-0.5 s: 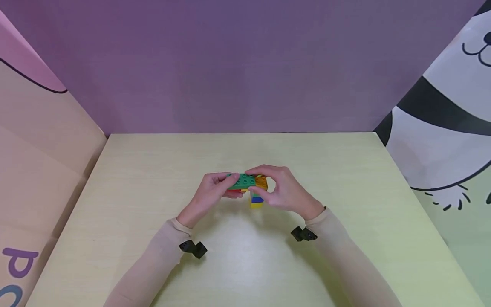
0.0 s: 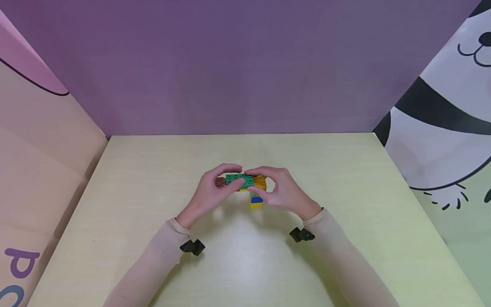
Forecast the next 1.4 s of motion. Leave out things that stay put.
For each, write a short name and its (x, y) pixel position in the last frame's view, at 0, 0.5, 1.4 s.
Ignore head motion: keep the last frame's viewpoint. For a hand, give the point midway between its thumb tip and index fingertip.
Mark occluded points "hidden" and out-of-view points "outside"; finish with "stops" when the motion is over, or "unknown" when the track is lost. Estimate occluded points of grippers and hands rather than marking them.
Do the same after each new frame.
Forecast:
right hand: (256, 182) (254, 182) (269, 179)

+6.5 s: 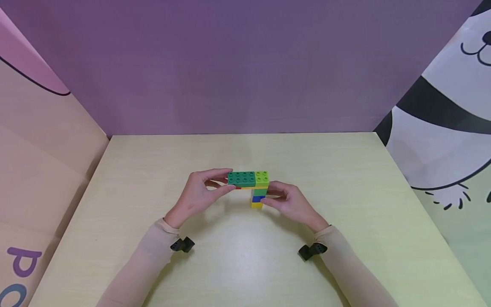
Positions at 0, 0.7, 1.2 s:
long dark green brick: (242, 179) (237, 167) (237, 169)
small lime green brick: (262, 178) (254, 167) (252, 168)
left hand: (243, 178) (240, 168) (240, 170)

